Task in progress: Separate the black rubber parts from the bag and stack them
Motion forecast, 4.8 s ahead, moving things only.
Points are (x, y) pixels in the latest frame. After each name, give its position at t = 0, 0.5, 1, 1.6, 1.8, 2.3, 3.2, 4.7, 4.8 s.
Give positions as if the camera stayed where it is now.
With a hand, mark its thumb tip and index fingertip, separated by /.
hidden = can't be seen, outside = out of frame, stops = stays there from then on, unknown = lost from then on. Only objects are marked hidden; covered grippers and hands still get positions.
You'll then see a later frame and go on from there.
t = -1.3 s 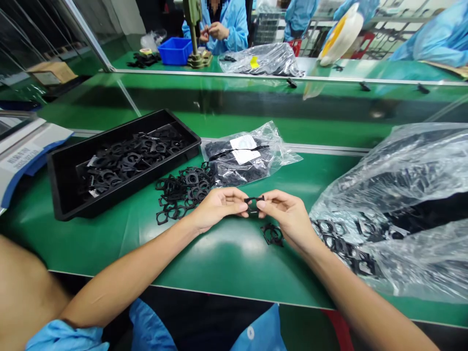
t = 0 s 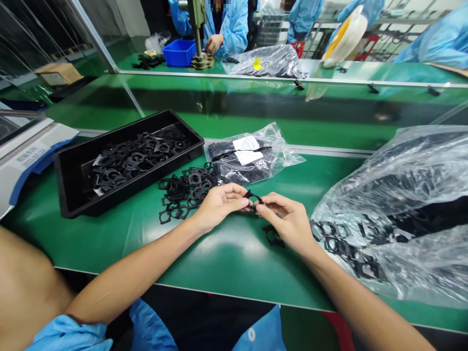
left hand: (253, 199)/(246, 195) (252, 200)/(247, 196) (258, 208)/(251, 204) (261, 204)/(253, 201) (259, 204)/(252, 206) (256, 200)/(251, 204) (254, 200)/(247, 197) (248, 204)/(248, 203) (248, 202)/(249, 198)

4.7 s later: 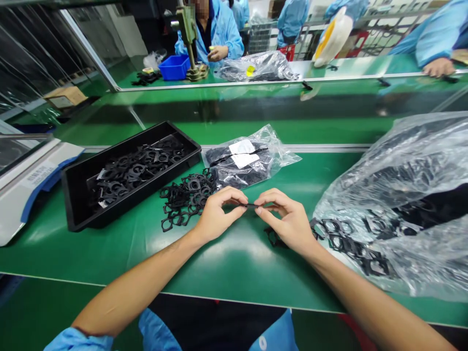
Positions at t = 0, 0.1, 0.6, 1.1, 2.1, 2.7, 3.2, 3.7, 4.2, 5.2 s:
black rubber ring frame: (250, 205) (251, 202) (250, 202) (178, 145) hidden hidden hidden hidden hidden hidden
black rubber ring frame: (272, 235) (272, 235) (272, 235) (272, 235) (264, 208) (249, 204) (245, 209) (244, 212) (244, 214) (245, 207)
left hand: (246, 206)/(246, 205) (247, 205)/(247, 200) (245, 203)/(245, 203) (174, 146)/(175, 145) (193, 179)/(196, 180) (244, 200)/(245, 198) (242, 204)/(243, 205) (243, 206)/(243, 208) (241, 207)/(243, 210) (239, 207)/(238, 208)
right hand: (254, 206)/(257, 206) (255, 204)/(258, 203) (253, 204)/(257, 203) (257, 200)/(256, 201) (269, 201)/(271, 202) (252, 203)/(259, 206) (248, 207)/(252, 211) (248, 212)/(251, 213) (247, 212)/(249, 216) (251, 211)/(250, 215)

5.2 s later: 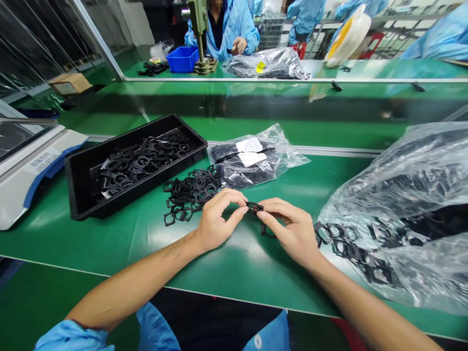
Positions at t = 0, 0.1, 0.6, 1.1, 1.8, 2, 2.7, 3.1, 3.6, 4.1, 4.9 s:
right hand: (258, 212)/(256, 216) (259, 212)/(257, 216) (259, 211)/(256, 216) (260, 212)/(256, 216) (260, 212)/(257, 217) (261, 211)/(262, 221) (262, 204)/(263, 208) (262, 214)/(261, 213) (264, 214)/(260, 214) (264, 212)/(264, 216) (263, 217)/(264, 215)

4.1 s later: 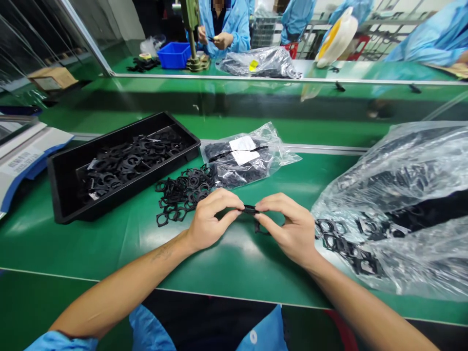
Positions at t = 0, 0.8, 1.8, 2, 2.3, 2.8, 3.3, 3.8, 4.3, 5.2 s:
left hand: (241, 208)/(243, 209) (237, 207)/(241, 210) (236, 207)/(241, 209) (239, 208)/(241, 208) (240, 203)/(240, 201) (244, 205)/(242, 202) (247, 211)/(246, 209) (247, 212)/(246, 206) (248, 216)/(248, 212) (248, 212)/(249, 210)

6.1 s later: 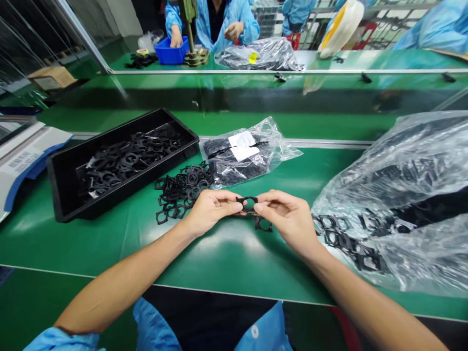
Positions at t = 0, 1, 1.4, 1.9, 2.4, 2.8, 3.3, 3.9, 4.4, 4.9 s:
left hand: (246, 205)/(243, 202) (244, 200)/(240, 197) (245, 204)/(240, 198) (247, 208)/(241, 200) (246, 203)/(240, 200) (245, 209)/(243, 206) (245, 209)/(241, 207) (245, 201)/(236, 198) (244, 200)/(236, 201) (237, 206)/(238, 210)
right hand: (253, 203)/(256, 203) (244, 207)/(248, 194) (247, 202)/(251, 208) (247, 205)/(246, 210) (245, 205)/(249, 216) (245, 205)/(250, 218) (246, 205)/(247, 209) (248, 203)/(249, 201) (247, 201)/(248, 202) (248, 207)/(257, 203)

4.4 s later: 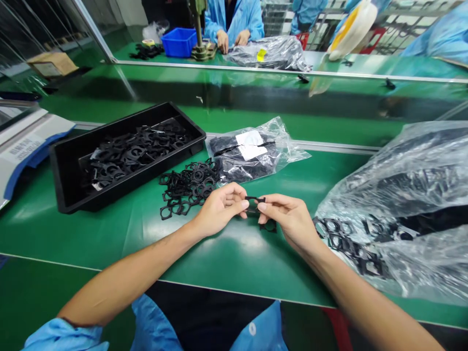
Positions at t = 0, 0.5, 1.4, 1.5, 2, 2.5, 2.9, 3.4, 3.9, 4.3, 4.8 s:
black rubber ring frame: (254, 206) (255, 207) (252, 204) (249, 193) (227, 169) (183, 146) hidden hidden hidden hidden hidden
black rubber ring frame: (268, 225) (268, 225) (268, 225) (268, 225) (260, 212) (247, 204) (250, 203) (247, 197) (246, 200) stops
left hand: (253, 201)/(244, 200) (244, 206)/(245, 210) (247, 202)/(248, 203) (239, 193)/(241, 191) (222, 166)/(232, 169) (179, 142)/(187, 143) (211, 170)/(215, 171) (219, 176)/(225, 175) (241, 195)/(241, 195) stops
right hand: (256, 202)/(256, 202) (257, 208)/(266, 204) (254, 206)/(254, 199) (253, 203)/(253, 193) (266, 216)/(253, 208) (244, 208)/(236, 192) (247, 207)/(246, 190) (251, 198)/(250, 187) (248, 199)/(249, 195) (251, 198)/(250, 194) (249, 200)/(252, 197)

